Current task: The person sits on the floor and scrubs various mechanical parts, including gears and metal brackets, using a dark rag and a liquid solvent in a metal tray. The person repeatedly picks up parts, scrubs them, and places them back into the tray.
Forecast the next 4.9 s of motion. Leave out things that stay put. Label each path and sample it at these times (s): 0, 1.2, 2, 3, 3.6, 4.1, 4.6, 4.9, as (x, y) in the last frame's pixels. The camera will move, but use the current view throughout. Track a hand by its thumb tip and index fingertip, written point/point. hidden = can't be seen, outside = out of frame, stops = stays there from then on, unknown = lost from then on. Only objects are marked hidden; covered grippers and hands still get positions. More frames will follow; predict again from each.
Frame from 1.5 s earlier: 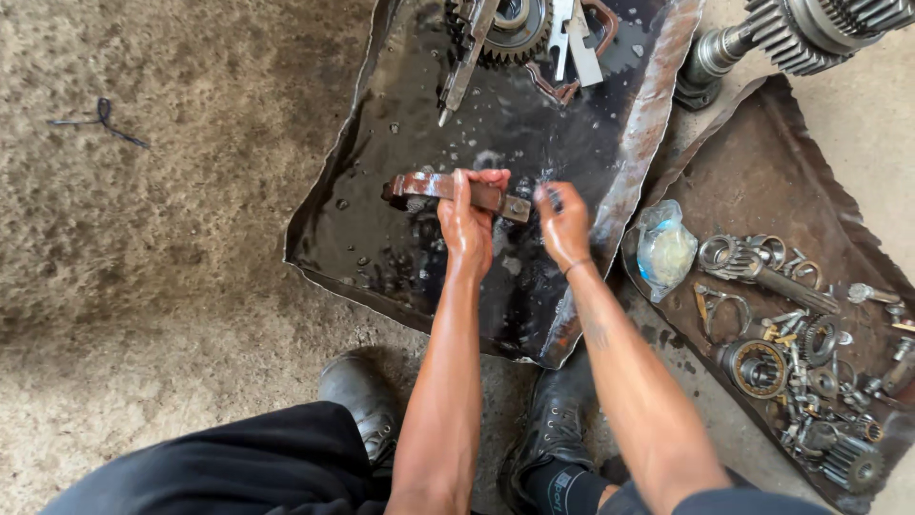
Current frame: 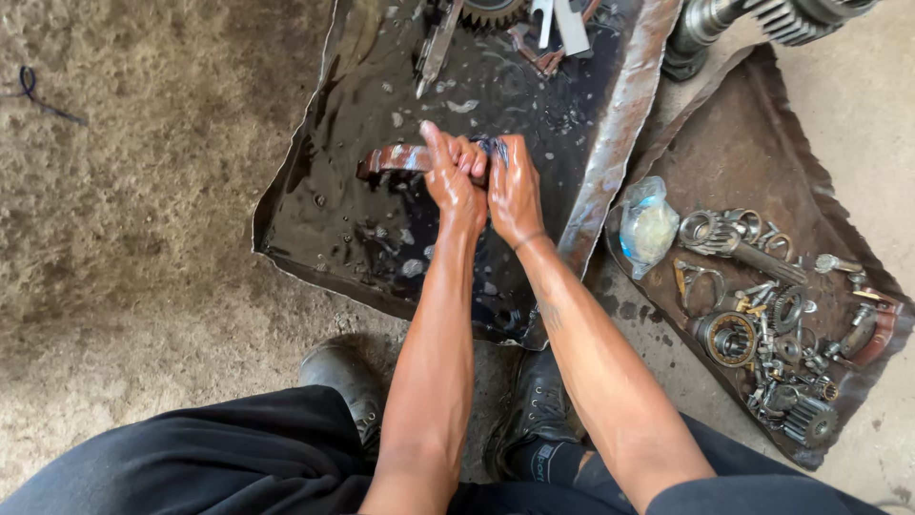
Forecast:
curved reddish-brown metal bracket: (426, 159) (426, 176) (431, 174) (422, 167) (452, 187) (505, 130) (487, 154) (482, 148)
dark wet rag: (490, 149) (483, 139) (524, 168) (481, 152) (514, 153) (554, 123) (481, 52) hidden
left hand: (423, 128)/(449, 161) (418, 139)/(444, 174) (415, 140)/(446, 170) (425, 132)/(465, 150) (405, 137)/(429, 136) (520, 160)/(506, 171) (510, 156)/(509, 145) (498, 170)/(491, 143)
right hand: (497, 155)/(498, 144) (482, 125)/(482, 135) (532, 156)/(549, 126) (489, 139)/(479, 135) (522, 135)/(531, 144) (571, 106)/(559, 101) (473, 61)/(474, 17) (457, 29)/(478, 44)

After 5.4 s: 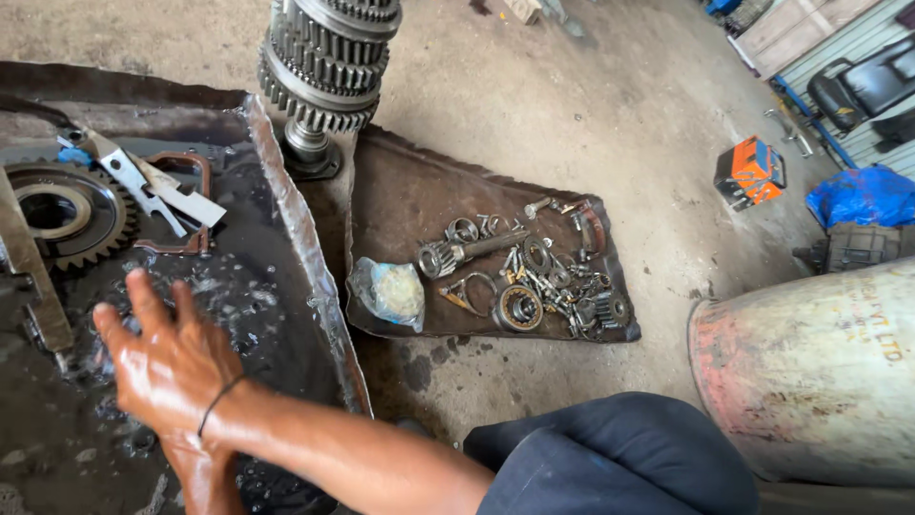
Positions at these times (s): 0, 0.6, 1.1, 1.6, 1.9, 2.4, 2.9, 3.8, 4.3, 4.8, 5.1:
curved reddish-brown metal bracket: (173, 383) (154, 382) (151, 380) (149, 377) (165, 378) (152, 381) (134, 405) (127, 384) (117, 420) (152, 433) (128, 404)
dark wet rag: hidden hidden hidden (160, 288) (195, 318) (248, 363) (177, 393) (77, 350) (182, 381) (226, 372) (191, 402)
left hand: (216, 368)/(211, 365) (180, 386)/(176, 390) (207, 389)/(192, 379) (192, 388)/(197, 386) (211, 395)/(181, 378) (160, 390)/(136, 370) (132, 412)/(24, 441) (135, 399)/(8, 443) (83, 423)/(117, 405) (90, 402)/(113, 453) (109, 398)/(120, 442)
right hand: (126, 370)/(106, 315) (30, 308)/(75, 298) (98, 355)/(96, 295) (131, 283)/(161, 269) (233, 384)/(228, 330) (230, 348)/(243, 352) (170, 365)/(138, 374) (116, 327)/(82, 390) (183, 377)/(209, 378) (242, 364)/(235, 352) (194, 461)/(158, 452)

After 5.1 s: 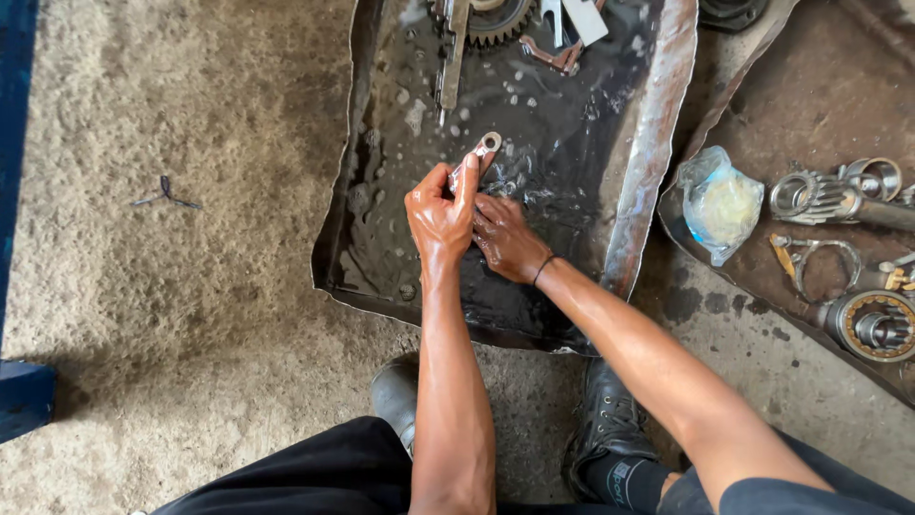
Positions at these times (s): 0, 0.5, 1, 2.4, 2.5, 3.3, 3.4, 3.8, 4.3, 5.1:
curved reddish-brown metal bracket: (475, 169) (477, 185) (468, 221) (485, 213) (486, 211) (472, 212) (470, 215) (483, 196) (494, 200) (505, 195)
dark wet rag: (496, 190) (485, 215) (473, 198) (508, 195) (507, 190) (533, 165) (486, 191) (479, 225) (477, 227) (465, 213)
left hand: (469, 156)/(457, 194) (467, 174)/(451, 207) (443, 177)/(441, 209) (477, 176)/(460, 210) (477, 178)/(460, 210) (426, 182)/(442, 199) (438, 179)/(439, 211) (462, 172)/(455, 197) (463, 172)/(455, 200) (454, 164)/(452, 140)
right hand: (477, 236)/(462, 213) (503, 235)/(477, 205) (490, 206)/(478, 193) (522, 197)/(505, 182) (510, 192)/(506, 176) (528, 164)/(530, 152) (488, 190)/(485, 172) (500, 237)/(469, 207) (477, 238)/(459, 215) (469, 223)/(458, 190)

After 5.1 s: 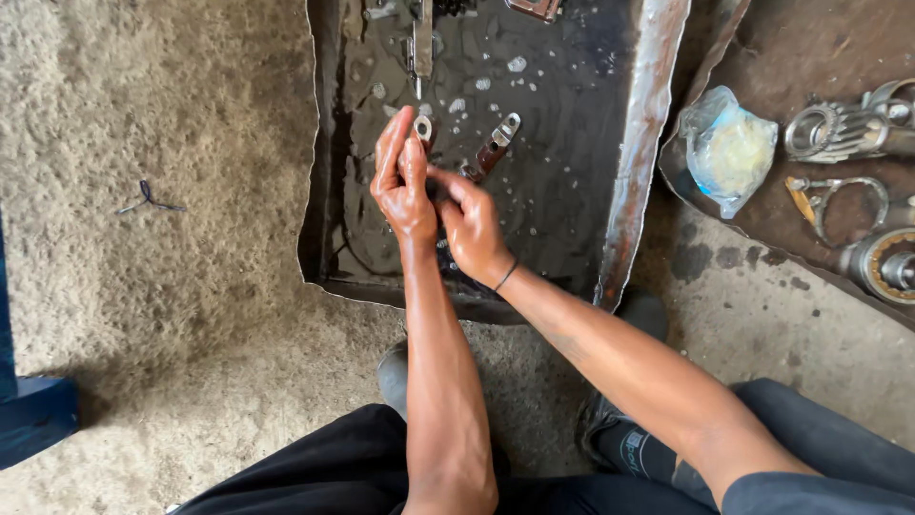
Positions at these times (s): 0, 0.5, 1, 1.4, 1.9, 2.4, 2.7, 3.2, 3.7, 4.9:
curved reddish-brown metal bracket: (472, 172) (471, 172) (475, 162) (470, 171) (467, 174) (445, 197) (450, 195) (437, 164) (456, 146) (479, 125)
dark wet rag: (436, 195) (427, 195) (422, 188) (419, 192) (421, 191) (553, 117) (527, 142) (533, 122) (497, 167) (427, 194)
left hand: (412, 146)/(409, 121) (390, 153)/(379, 118) (375, 160)/(378, 127) (382, 163)/(358, 126) (382, 157)/(409, 142) (368, 146)/(377, 135) (356, 157)/(383, 168) (367, 183)/(398, 190) (382, 177)/(426, 169) (397, 179)/(417, 161)
right hand: (443, 204)/(425, 172) (427, 197)/(413, 168) (443, 191)/(421, 163) (407, 212)/(387, 177) (424, 206)/(415, 177) (545, 125)/(567, 88) (544, 147)/(544, 111) (551, 117)/(562, 71) (502, 124)/(496, 135) (447, 203)/(430, 193)

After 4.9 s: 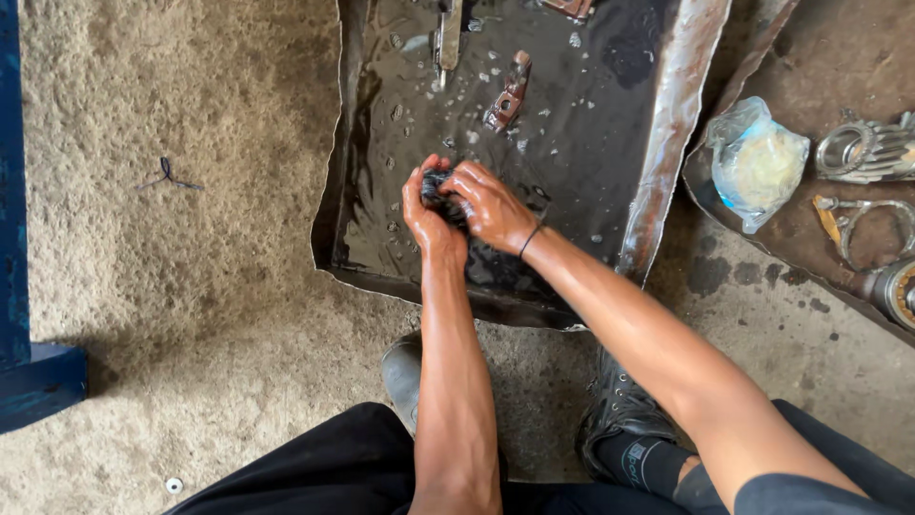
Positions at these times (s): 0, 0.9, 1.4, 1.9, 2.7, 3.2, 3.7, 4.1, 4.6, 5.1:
curved reddish-brown metal bracket: (496, 123) (494, 124) (493, 121) (502, 124) (504, 114) (486, 140) (492, 125) (477, 122) stops
dark wet rag: (440, 192) (438, 191) (433, 181) (434, 179) (435, 176) (553, 146) (552, 130) (514, 157) (425, 157) (536, 77)
left hand: (411, 175)/(432, 158) (410, 180)/(431, 159) (406, 172)/(427, 157) (415, 183)/(420, 155) (422, 183)/(414, 155) (423, 176)/(439, 167) (403, 170)/(452, 187) (391, 158)/(459, 184) (467, 126)/(466, 112) (413, 142)/(471, 175)
right hand: (461, 202)/(444, 190) (456, 199)/(446, 195) (443, 187)/(432, 178) (451, 195)/(427, 185) (449, 193)/(429, 184) (557, 135)/(588, 98) (566, 152)/(572, 96) (541, 106)/(501, 133) (404, 160)/(400, 151) (516, 78)/(532, 78)

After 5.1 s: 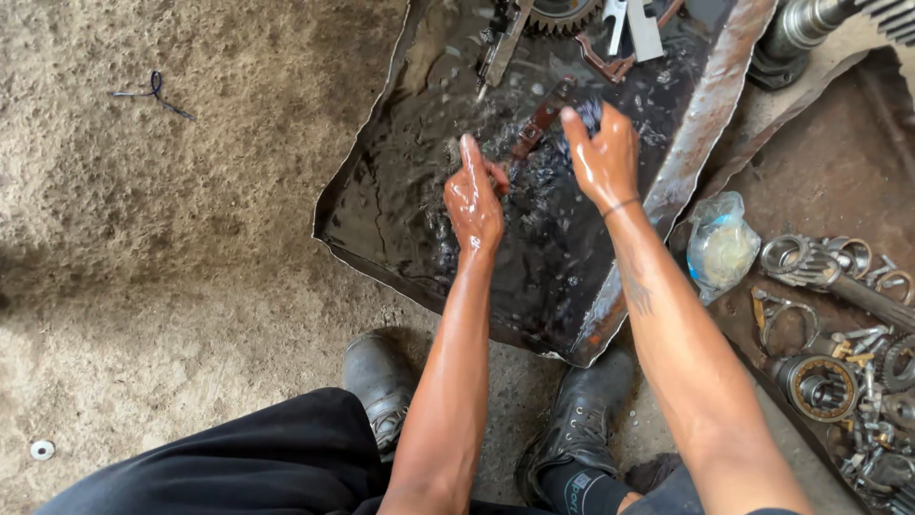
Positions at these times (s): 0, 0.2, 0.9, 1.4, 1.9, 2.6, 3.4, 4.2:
curved reddish-brown metal bracket: (523, 147) (527, 146) (531, 151) (542, 128) (532, 145) (536, 141) (538, 138) (545, 112)
dark wet rag: (583, 123) (572, 133) (544, 191) (568, 149) (523, 185) (582, 170) (568, 167) outside
left hand: (466, 141)/(502, 189) (462, 168)/(501, 215) (485, 181)/(510, 220) (485, 178)/(515, 217) (479, 174)/(514, 213) (481, 171)/(511, 211) (481, 172)/(513, 214) (492, 164)/(521, 204)
right hand: (568, 118)/(577, 124) (567, 135)/(581, 133) (567, 190)/(562, 179) (562, 150)/(569, 134) (531, 192)/(529, 173) (587, 169)/(611, 137) (578, 161)/(573, 145) outside

